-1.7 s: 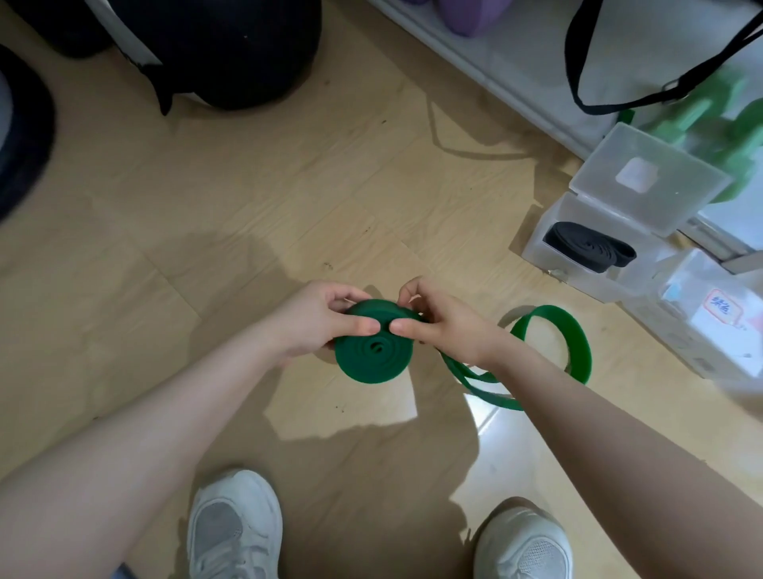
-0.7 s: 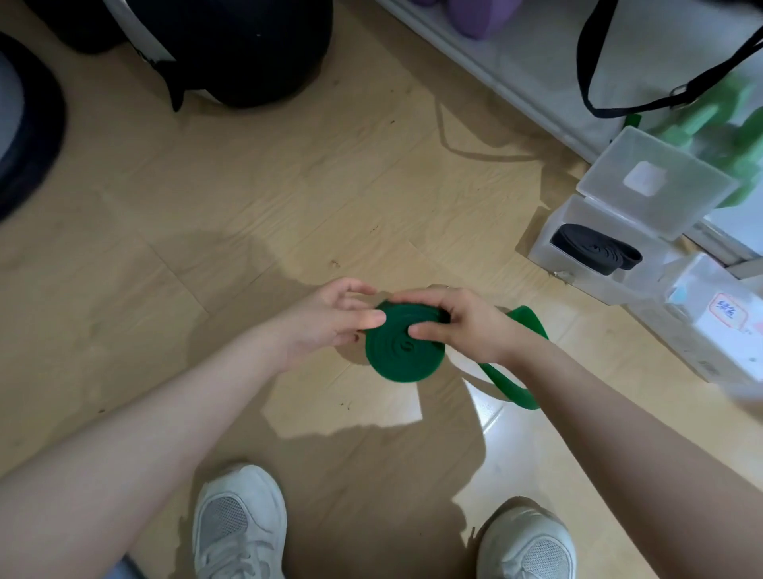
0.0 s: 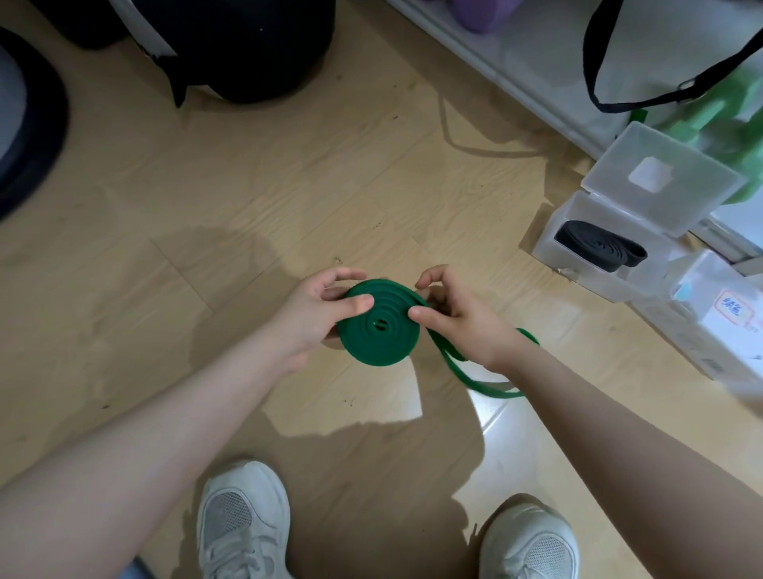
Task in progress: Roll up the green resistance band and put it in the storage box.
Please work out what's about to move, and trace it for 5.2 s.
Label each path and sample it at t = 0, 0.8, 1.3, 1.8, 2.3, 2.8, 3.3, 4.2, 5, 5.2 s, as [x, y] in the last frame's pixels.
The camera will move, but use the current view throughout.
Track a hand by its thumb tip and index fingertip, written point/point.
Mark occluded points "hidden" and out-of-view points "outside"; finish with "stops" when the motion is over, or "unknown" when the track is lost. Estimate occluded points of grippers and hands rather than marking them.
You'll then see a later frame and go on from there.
green resistance band: [379, 322] [399, 351] [406, 344] [398, 340] [388, 316] [399, 324] [409, 352] [391, 308] [389, 339] [381, 303]
left hand: [372, 298]/[372, 276] [395, 314]/[391, 293] [404, 322]/[410, 303] [400, 324]/[398, 302] [376, 287]/[376, 280] [378, 322]/[384, 296] [403, 325]/[405, 318] [374, 300]/[365, 272] [392, 312]/[393, 282] [376, 275]/[370, 248]
right hand: [408, 306]/[414, 289] [400, 336]/[387, 309] [408, 338]/[414, 305] [419, 335]/[429, 302] [426, 299]/[421, 294] [423, 317]/[410, 279] [428, 325]/[429, 310] [406, 310]/[419, 286] [404, 313]/[427, 297] [398, 294]/[411, 264]

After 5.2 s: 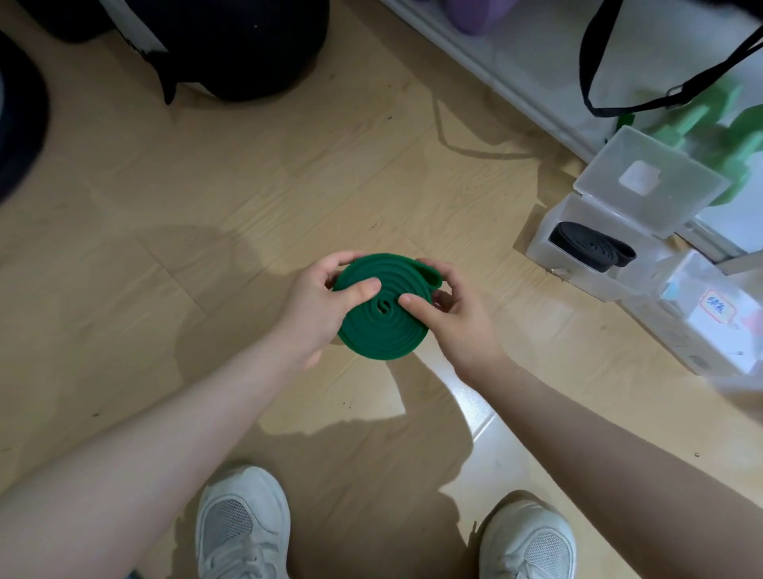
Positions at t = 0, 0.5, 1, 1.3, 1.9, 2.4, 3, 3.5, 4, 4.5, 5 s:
green resistance band: [383, 306] [384, 279] [543, 300] [633, 336] [663, 325] [660, 349] [687, 386] [706, 351] [682, 368] [672, 377] [676, 373]
clear plastic box with patterned white lid: [699, 314] [699, 314] [699, 314] [699, 314] [699, 314] [683, 307] [730, 350] [687, 343] [690, 346] [690, 346] [668, 343]
left hand: [378, 278]/[372, 250] [375, 260]/[364, 230] [536, 285]/[558, 239] [635, 323]/[663, 291] [657, 313]/[659, 277] [647, 340]/[654, 304] [674, 367]/[702, 339] [696, 339]/[721, 314] [662, 356]/[704, 337] [671, 361]/[676, 341] [639, 383]/[609, 372]
right hand: [401, 296]/[412, 266] [407, 273]/[413, 244] [569, 291]/[576, 262] [650, 326]/[646, 302] [698, 330]/[698, 309] [677, 353]/[687, 323] outside outside/[762, 280] [714, 345]/[689, 317] [648, 409]/[691, 345] [643, 389]/[703, 363]

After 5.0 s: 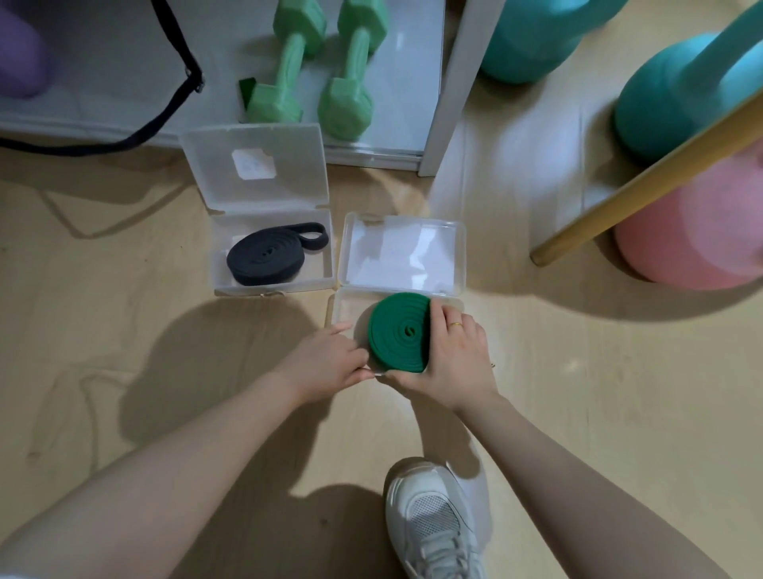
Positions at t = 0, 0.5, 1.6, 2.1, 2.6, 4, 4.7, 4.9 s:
green resistance band: [404, 332] [395, 326] [388, 317] [421, 279] hidden hidden hidden hidden
clear plastic box with patterned white lid: [398, 296] [397, 298] [399, 289] [430, 255] [430, 275] [429, 239] stops
frosted plastic box containing black band: [267, 222] [267, 222] [267, 222] [267, 222] [267, 222] [267, 222] [274, 245] [282, 248]
left hand: [382, 364]/[365, 362] [377, 362]/[358, 365] [335, 313]/[331, 287] [376, 259]/[377, 239] [352, 249]/[375, 261] [271, 217]/[269, 200] [185, 221]/[211, 233] [255, 301]/[236, 250]
right hand: [384, 370]/[431, 297] [368, 356]/[434, 291] [460, 290]/[476, 266] [481, 223]/[479, 215] [464, 260]/[466, 256] [347, 224]/[339, 225] [317, 234]/[338, 231] [298, 261]/[335, 217]

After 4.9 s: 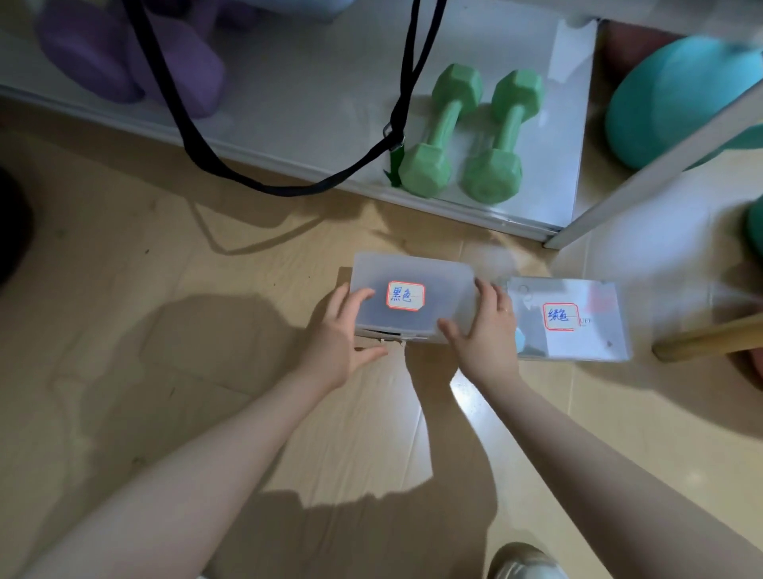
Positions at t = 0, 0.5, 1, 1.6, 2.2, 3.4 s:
clear plastic box with patterned white lid: [568, 319] [568, 319] [568, 319] [568, 319] [568, 319] [555, 263]
frosted plastic box containing black band: [411, 298] [406, 303] [431, 295] [430, 295] [422, 301] [440, 228]
left hand: [384, 348]/[372, 294] [380, 336]/[360, 283] [392, 285]/[391, 259] [387, 280]/[386, 261] [378, 311]/[378, 271] [433, 250]/[476, 216]
right hand: [437, 319]/[476, 280] [411, 344]/[401, 260] [433, 295]/[426, 263] [431, 294]/[428, 263] [439, 338]/[427, 299] [527, 290]/[530, 251]

